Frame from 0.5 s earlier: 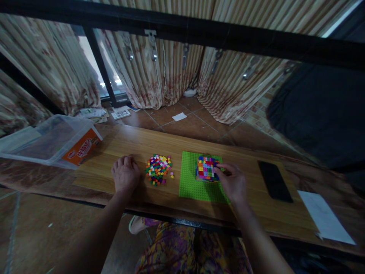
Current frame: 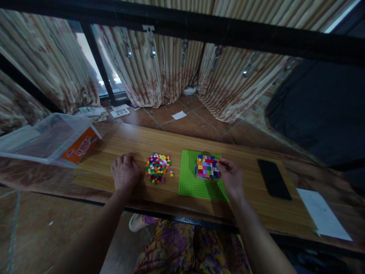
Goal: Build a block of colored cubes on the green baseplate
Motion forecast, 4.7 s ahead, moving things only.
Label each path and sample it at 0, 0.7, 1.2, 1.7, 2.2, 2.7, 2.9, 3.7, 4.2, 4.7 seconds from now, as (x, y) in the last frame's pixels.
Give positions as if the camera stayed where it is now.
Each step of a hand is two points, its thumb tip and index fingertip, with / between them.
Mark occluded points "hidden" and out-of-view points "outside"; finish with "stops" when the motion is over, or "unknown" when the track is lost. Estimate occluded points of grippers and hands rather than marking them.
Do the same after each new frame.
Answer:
small green cube: hidden hidden hidden hidden hidden (158, 178) (161, 177) (221, 171) (216, 164) hidden
right hand: (217, 162)/(218, 160) (219, 165)/(219, 161) (165, 185)/(161, 184) (155, 183)/(154, 186) (158, 181)/(157, 183) (160, 179)/(157, 182) (163, 180)/(161, 179) (223, 172)/(221, 169) (221, 169)/(213, 163) (220, 169)/(211, 160)

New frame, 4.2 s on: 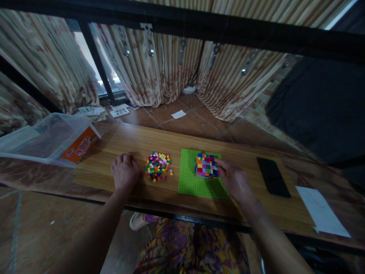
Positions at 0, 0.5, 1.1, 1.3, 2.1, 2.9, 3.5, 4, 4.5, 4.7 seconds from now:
small yellow cube: (172, 174) (172, 174) (172, 174) (172, 174) (172, 174) (172, 174) (171, 174) (170, 174) (214, 176) (224, 172)
right hand: (220, 168)/(213, 162) (220, 168)/(211, 159) (215, 167)/(212, 166) (217, 168)/(214, 166) (219, 171)/(215, 168) (193, 200)/(186, 196) (172, 175)/(171, 175) (173, 176)/(170, 179) (216, 179)/(213, 177) (225, 172)/(224, 169)

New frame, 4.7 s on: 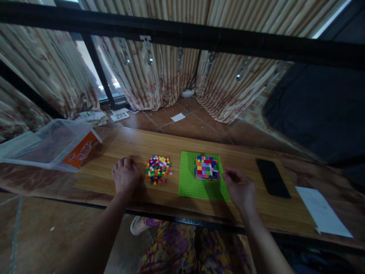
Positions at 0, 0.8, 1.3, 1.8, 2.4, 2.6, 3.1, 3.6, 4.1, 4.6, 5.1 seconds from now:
small yellow cube: (224, 174) (217, 169) hidden hidden hidden hidden hidden hidden hidden hidden hidden
small pale cube: hidden hidden hidden hidden hidden (166, 163) (195, 173) (218, 171) (215, 169) (213, 169) hidden
right hand: (224, 173)/(224, 171) (217, 168)/(219, 165) (217, 170)/(219, 167) (196, 175)/(191, 172) (170, 163)/(166, 162) (169, 164)/(164, 162) (199, 176)/(193, 174) (220, 172)/(217, 170) (219, 171)/(212, 167) (217, 172)/(211, 167) (215, 169)/(218, 163)

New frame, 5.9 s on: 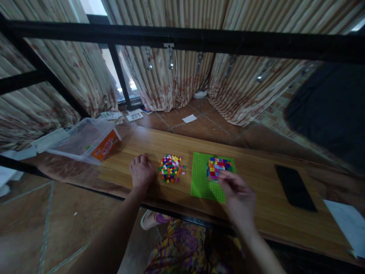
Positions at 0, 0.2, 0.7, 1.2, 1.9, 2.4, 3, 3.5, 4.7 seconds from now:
small orange cube: hidden hidden hidden hidden hidden hidden (186, 166) (189, 165) (180, 174)
small pink cube: hidden hidden hidden hidden hidden hidden hidden (192, 178) (191, 188)
right hand: (220, 180)/(220, 175) (190, 178)/(184, 172) (182, 162)/(178, 163) (190, 172)/(187, 172) (184, 175)/(179, 174) (182, 169)/(179, 170) (185, 168)/(185, 171) (189, 170)/(188, 170) (187, 177)/(183, 174)

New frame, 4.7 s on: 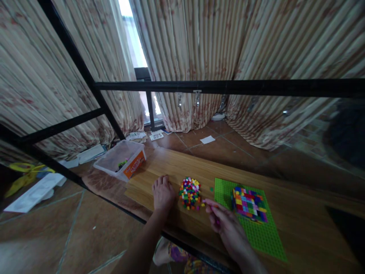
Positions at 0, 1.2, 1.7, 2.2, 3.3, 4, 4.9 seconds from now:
small orange cube: (204, 201) (207, 211) (209, 209) (206, 214) (211, 205) (212, 190) hidden
small pink cube: (217, 221) hidden (212, 216) (211, 213) hidden (216, 197) hidden
right hand: (212, 207)/(207, 202) (212, 210)/(207, 212) (215, 212)/(209, 211) (212, 214)/(210, 210) (214, 210)/(211, 205) (217, 189)/(217, 189) (217, 179)/(212, 177)

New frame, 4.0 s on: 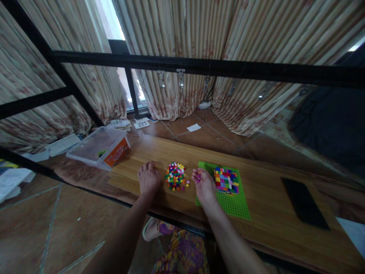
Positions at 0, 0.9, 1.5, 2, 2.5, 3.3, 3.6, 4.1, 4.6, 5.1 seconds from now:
small yellow cube: hidden hidden hidden hidden (181, 168) (199, 189) (236, 191) (235, 184) hidden hidden
right hand: (199, 171)/(199, 171) (200, 162)/(195, 160) (187, 170)/(185, 169) (187, 168)/(181, 166) (183, 169)/(181, 168) (201, 188)/(199, 188) (238, 194)/(233, 190) (240, 187)/(234, 186) (242, 189)/(234, 186) (243, 192)/(234, 186)

